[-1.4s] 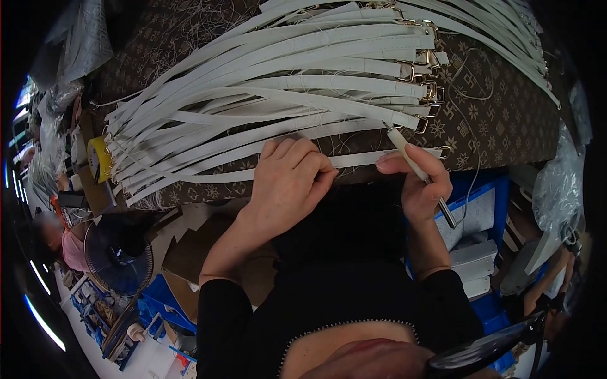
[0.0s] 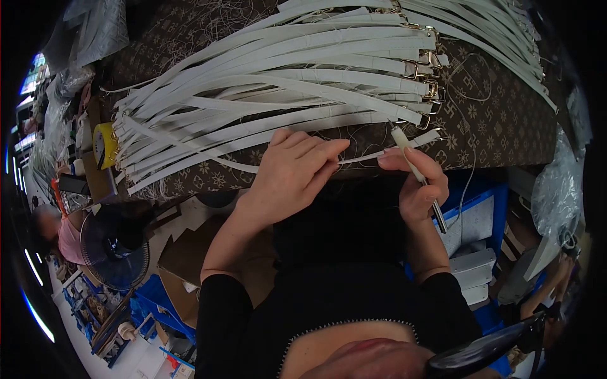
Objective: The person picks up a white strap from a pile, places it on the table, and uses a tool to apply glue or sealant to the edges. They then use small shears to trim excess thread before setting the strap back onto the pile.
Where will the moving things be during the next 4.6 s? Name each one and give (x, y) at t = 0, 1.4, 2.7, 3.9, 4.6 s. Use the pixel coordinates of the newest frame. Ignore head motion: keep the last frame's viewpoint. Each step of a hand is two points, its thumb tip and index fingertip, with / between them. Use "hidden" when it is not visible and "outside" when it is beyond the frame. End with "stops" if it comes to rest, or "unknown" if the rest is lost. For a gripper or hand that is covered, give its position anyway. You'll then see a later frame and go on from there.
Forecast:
metal pen tool with cream grip: (418, 175) (413, 176) (404, 194) (397, 192) (397, 193)
left hand: (330, 167)/(346, 143) (345, 167)/(347, 155) (343, 161)/(342, 156) stops
right hand: (431, 197)/(402, 147) (420, 189)/(393, 150) (373, 183)/(380, 177) (368, 180)/(374, 172) (368, 182)/(373, 172)

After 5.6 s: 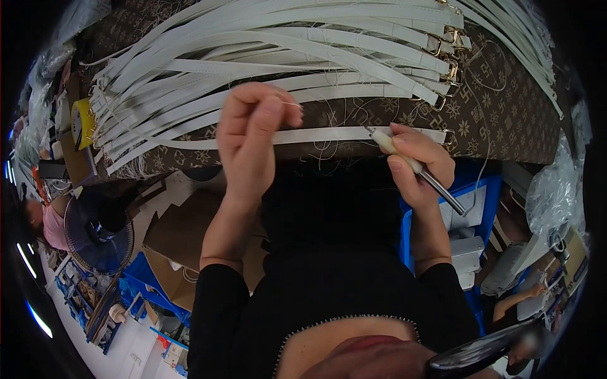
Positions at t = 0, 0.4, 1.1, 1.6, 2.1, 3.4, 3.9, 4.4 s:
metal pen tool with cream grip: (417, 169) (417, 168) (409, 176) (408, 175) (404, 177) (396, 174) stops
left hand: (274, 106)/(279, 93) (327, 150)/(329, 124) (325, 140)/(333, 134) (323, 145)/(324, 132) (322, 147)/(319, 141) unknown
right hand: (384, 158)/(396, 143) (384, 156)/(397, 143) (374, 165)/(386, 151) (371, 170)/(382, 155) (368, 170)/(376, 156) (360, 165)/(368, 151) stops

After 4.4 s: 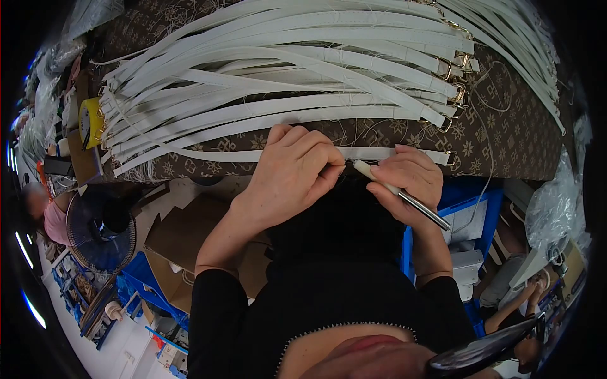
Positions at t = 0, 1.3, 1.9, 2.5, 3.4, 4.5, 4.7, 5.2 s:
metal pen tool with cream grip: (399, 193) (407, 194) (404, 194) (402, 194) hidden (436, 190) (432, 186) (411, 187)
left hand: (330, 167)/(335, 162) (335, 161)/(339, 158) (331, 165)/(336, 158) (333, 161)/(337, 158) (331, 159)/(339, 157) (331, 154)/(331, 147) (330, 153)/(329, 149) (329, 159)/(333, 152)

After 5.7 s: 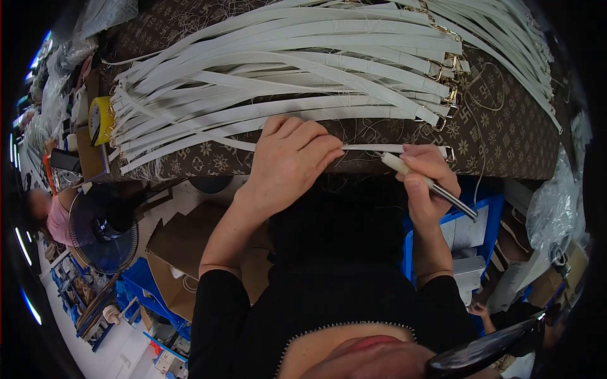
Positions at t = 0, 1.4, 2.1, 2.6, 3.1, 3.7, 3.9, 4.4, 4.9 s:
white strap with gold clasps: (347, 147) (359, 139) (355, 139) (354, 139) (354, 140) (348, 134) (344, 134) (341, 137) (337, 137)
metal pen tool with cream grip: (428, 184) (415, 172) (409, 169) (408, 169) (407, 170) (416, 169) (417, 170) (402, 164) (395, 163)
left hand: (334, 152)/(336, 144) (352, 133)/(348, 127) stops
right hand: (396, 177)/(404, 161) (383, 163)/(392, 147) (376, 158)/(386, 144) (376, 159)/(385, 144) (375, 160)/(385, 144) (385, 161)/(392, 146) (387, 160)/(392, 147) (369, 158)/(374, 142) (360, 154)/(368, 138)

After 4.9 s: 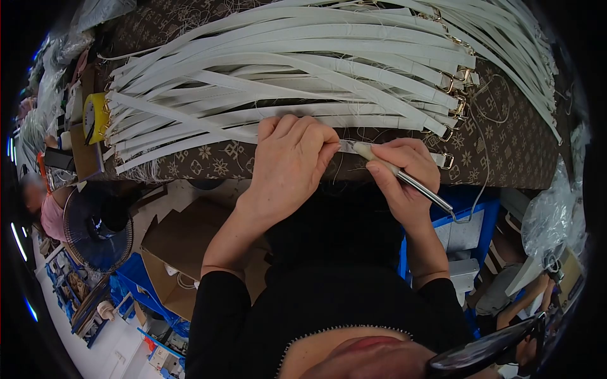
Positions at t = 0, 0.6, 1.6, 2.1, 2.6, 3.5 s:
white strap with gold clasps: (343, 146) (343, 146) (342, 146) (346, 144) (347, 165) (350, 157)
metal pen tool with cream grip: (401, 175) (401, 175) (400, 177) (440, 179) (450, 205) (456, 219)
right hand: (366, 164)/(376, 148) (365, 166)/(374, 150) (366, 167)/(376, 151) (433, 184)/(424, 151) (447, 204)/(439, 177) (446, 217)/(449, 193)

